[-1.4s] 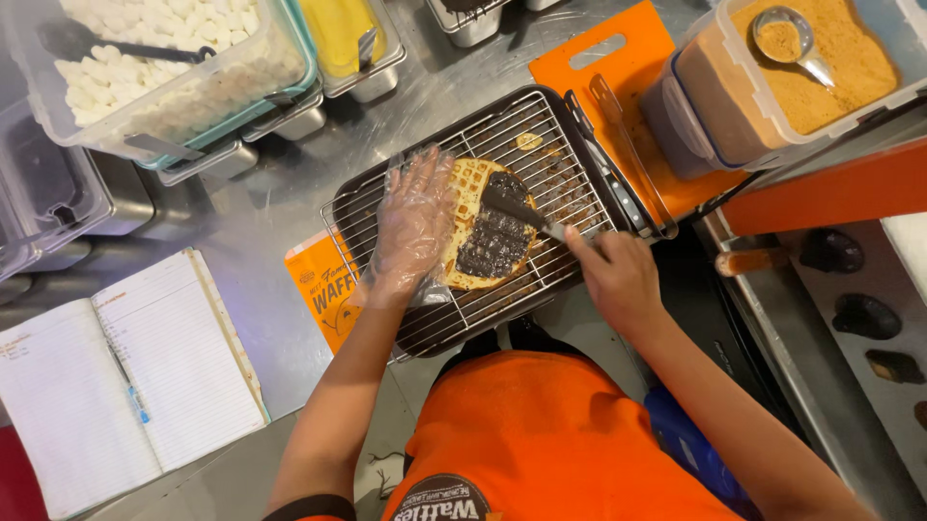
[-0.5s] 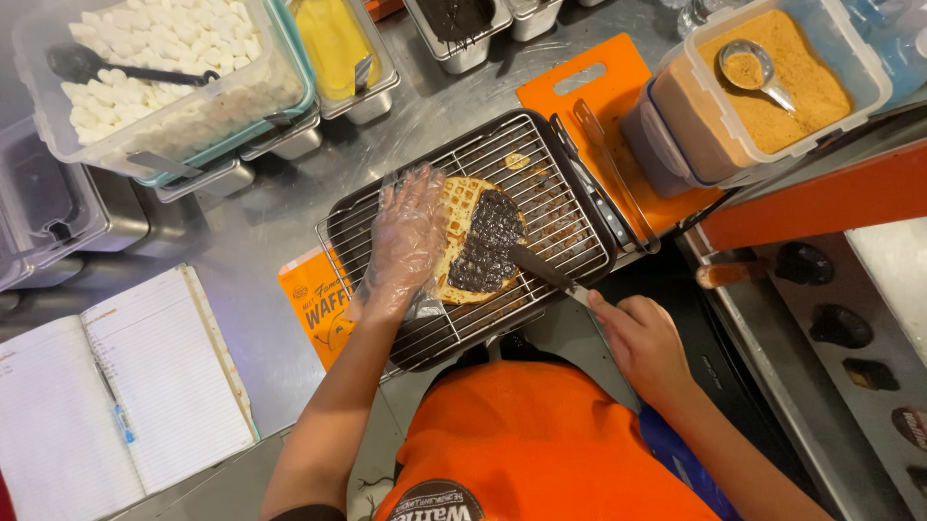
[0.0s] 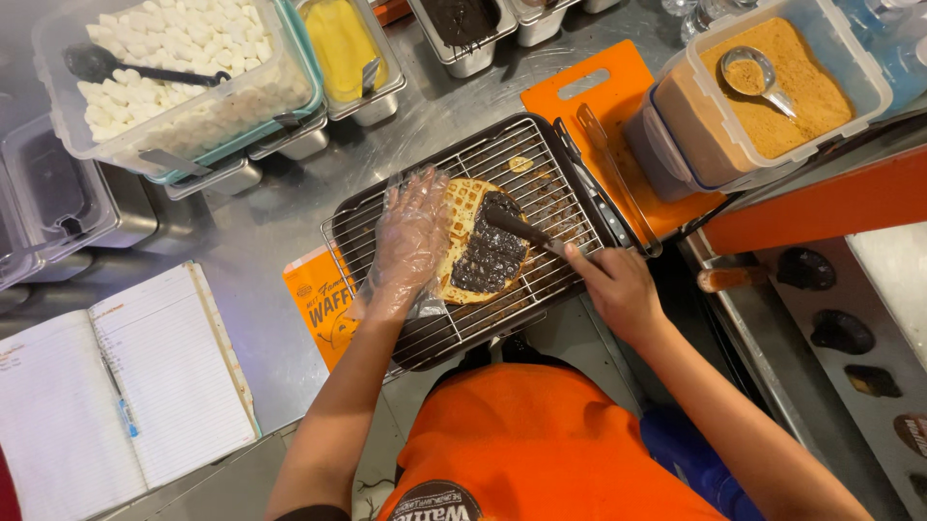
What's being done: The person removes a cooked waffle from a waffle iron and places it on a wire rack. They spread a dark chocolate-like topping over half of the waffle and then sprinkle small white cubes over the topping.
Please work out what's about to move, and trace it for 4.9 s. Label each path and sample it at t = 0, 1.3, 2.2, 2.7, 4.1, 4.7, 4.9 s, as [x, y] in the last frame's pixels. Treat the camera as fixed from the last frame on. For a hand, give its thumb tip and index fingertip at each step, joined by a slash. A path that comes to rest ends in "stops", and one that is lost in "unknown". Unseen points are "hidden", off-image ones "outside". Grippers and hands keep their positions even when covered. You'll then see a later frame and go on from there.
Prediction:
metal spreading spatula: [552, 245] [573, 229] [509, 319] [558, 317] [592, 279] [577, 255] [596, 266]
right hand: [588, 267]/[566, 243] [598, 254]/[589, 232] [547, 342]/[524, 318] [598, 346]/[576, 318] [615, 283]/[610, 287] [607, 265]/[601, 278] [619, 274]/[611, 281]

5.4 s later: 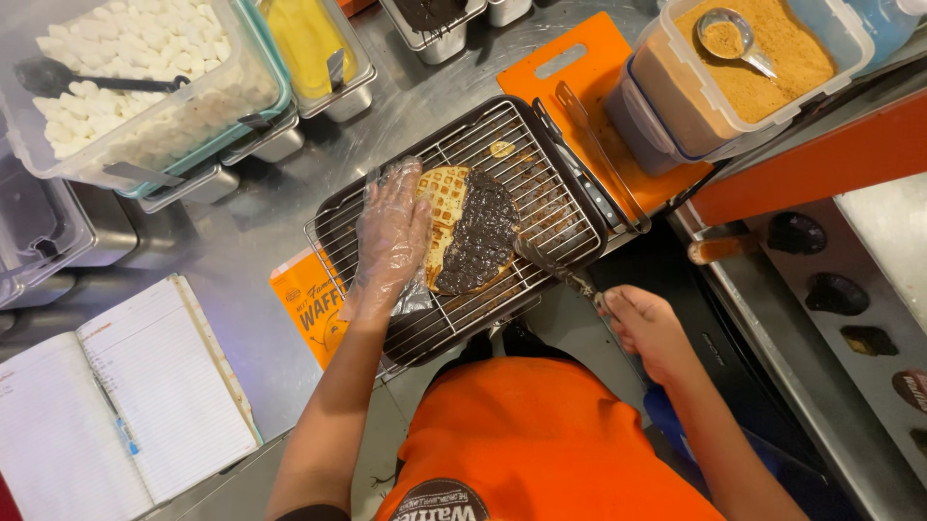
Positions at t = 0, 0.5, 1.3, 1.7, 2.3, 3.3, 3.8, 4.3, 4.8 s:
metal spreading spatula: [579, 285] [570, 276] [566, 302] [569, 313] [561, 315] [569, 290] [586, 275] [581, 263] outside
right hand: [613, 296]/[606, 314] [595, 304]/[588, 279] [590, 323]/[583, 308] [600, 343]/[590, 319] [593, 345]/[581, 321] [599, 317]/[588, 295] [608, 293]/[601, 274] [619, 294]/[609, 276] outside

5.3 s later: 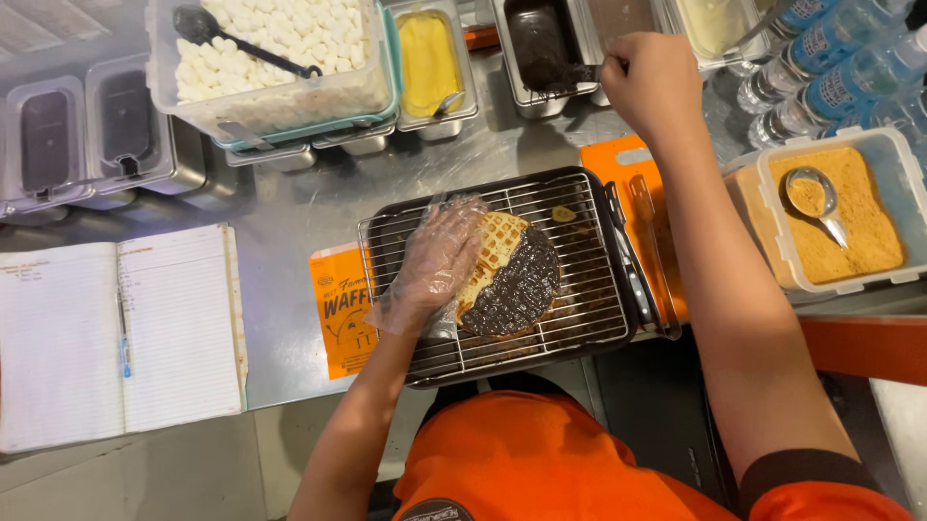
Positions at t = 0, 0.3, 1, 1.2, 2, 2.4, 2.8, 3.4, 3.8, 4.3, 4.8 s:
metal spreading spatula: [591, 72] [603, 82] [592, 89] [602, 96] [568, 325] [574, 329] [565, 316] [580, 297] [598, 318] [578, 367] [541, 352]
right hand: [618, 63]/[616, 61] [631, 75]/[631, 72] [614, 111]/[605, 112] [624, 122]/[613, 117] [602, 357]/[598, 337] [596, 356]/[593, 334] [585, 347]/[584, 331] [596, 334]/[595, 316] [616, 358]/[613, 337] [603, 404]/[602, 384] [569, 394]/[565, 370]

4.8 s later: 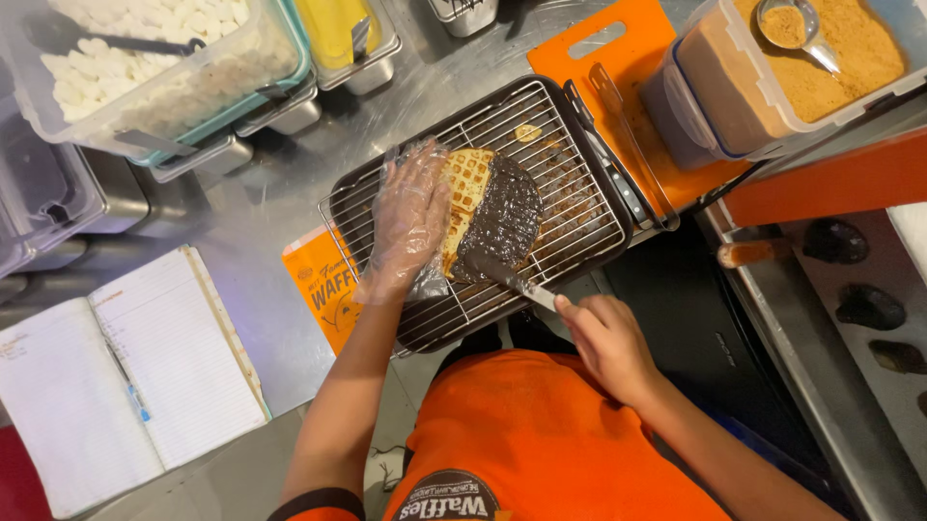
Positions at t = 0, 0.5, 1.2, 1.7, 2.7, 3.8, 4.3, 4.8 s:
metal spreading spatula: [535, 292] [534, 284] [596, 313] outside hidden hidden hidden hidden
black plastic scoop: [104, 39] [104, 39] [104, 39] [104, 39] [91, 56] outside outside [480, 184]
scoopful of white mini marshmallows: hidden hidden hidden hidden hidden outside outside [479, 147]
left hand: [448, 186]/[443, 154] [449, 186]/[446, 152] [448, 187]/[444, 155] [442, 185]/[437, 150] [166, 258]/[197, 220] outside outside [442, 162]/[457, 128]
right hand: [573, 328]/[563, 304] [579, 310]/[560, 282] [628, 345]/[624, 324] [614, 29]/[615, 13] [139, 42]/[133, 36] outside outside [511, 206]/[505, 183]

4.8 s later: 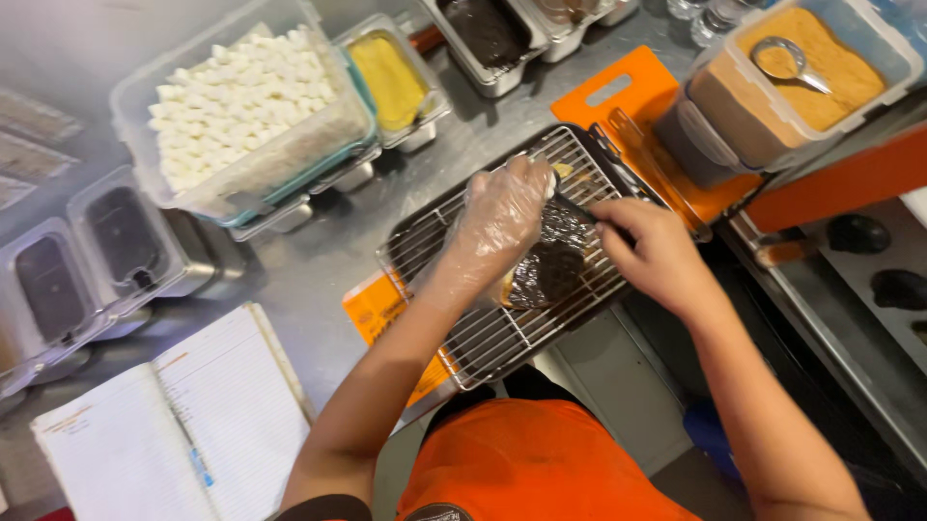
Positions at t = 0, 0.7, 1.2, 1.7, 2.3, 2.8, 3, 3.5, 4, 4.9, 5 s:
black plastic scoop: [578, 211] [595, 255] [597, 262] [603, 262] [606, 265] [603, 262] [604, 262] [613, 265] [595, 250] [606, 249] [606, 248]
scoopful of white mini marshmallows: [550, 184] [548, 219] [554, 230] [553, 237] [553, 237] [553, 237] [553, 237] [553, 237] [553, 237] [561, 240] [564, 237]
single white mini marshmallow: hidden [526, 162] [526, 162] [526, 162] [526, 162] [526, 162] [529, 169] [537, 185] [545, 202] hidden hidden
left hand: [534, 197]/[546, 168] [547, 272]/[556, 223] [558, 265]/[549, 228] [514, 155]/[514, 143] [522, 155]/[518, 157] [496, 161]/[507, 159] [516, 165]/[526, 158] [515, 170]/[516, 165] [541, 201]/[544, 196] [558, 247]/[552, 241] [557, 252]/[553, 245]
right hand: [600, 229]/[591, 210] [612, 284]/[610, 265] [609, 291]/[609, 272] [613, 291]/[611, 275] [614, 294]/[611, 281] [614, 292]/[610, 278] [615, 291]/[612, 278] [622, 293]/[619, 283] [610, 275]/[608, 262] [624, 272]/[620, 259] [623, 271]/[619, 257]

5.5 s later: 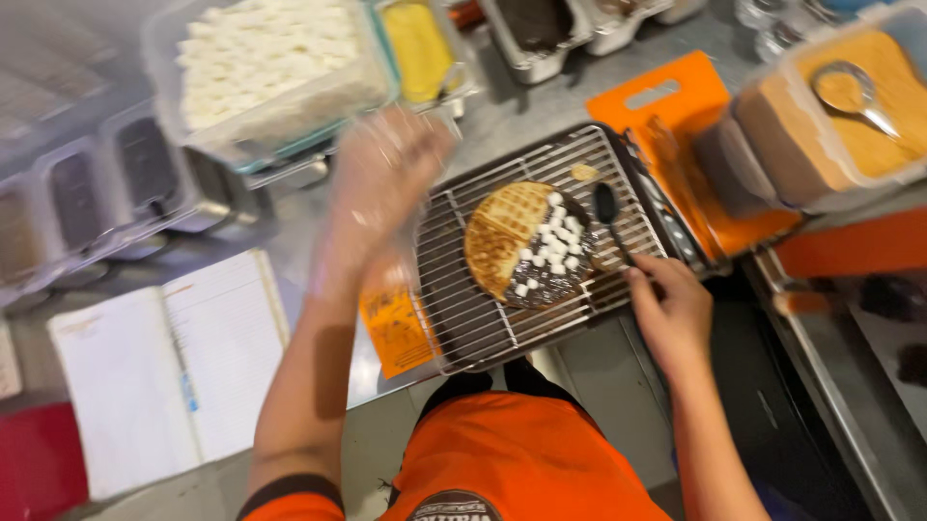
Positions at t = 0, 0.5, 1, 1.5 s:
black plastic scoop: [618, 243] [591, 228] [610, 243] [616, 258]
left hand: [439, 144]/[433, 136] [340, 31]/[344, 8] [330, 9]/[335, 1] outside
right hand: [632, 269]/[633, 255] [604, 263]/[603, 246] [620, 277]/[619, 260] [629, 289]/[630, 274]

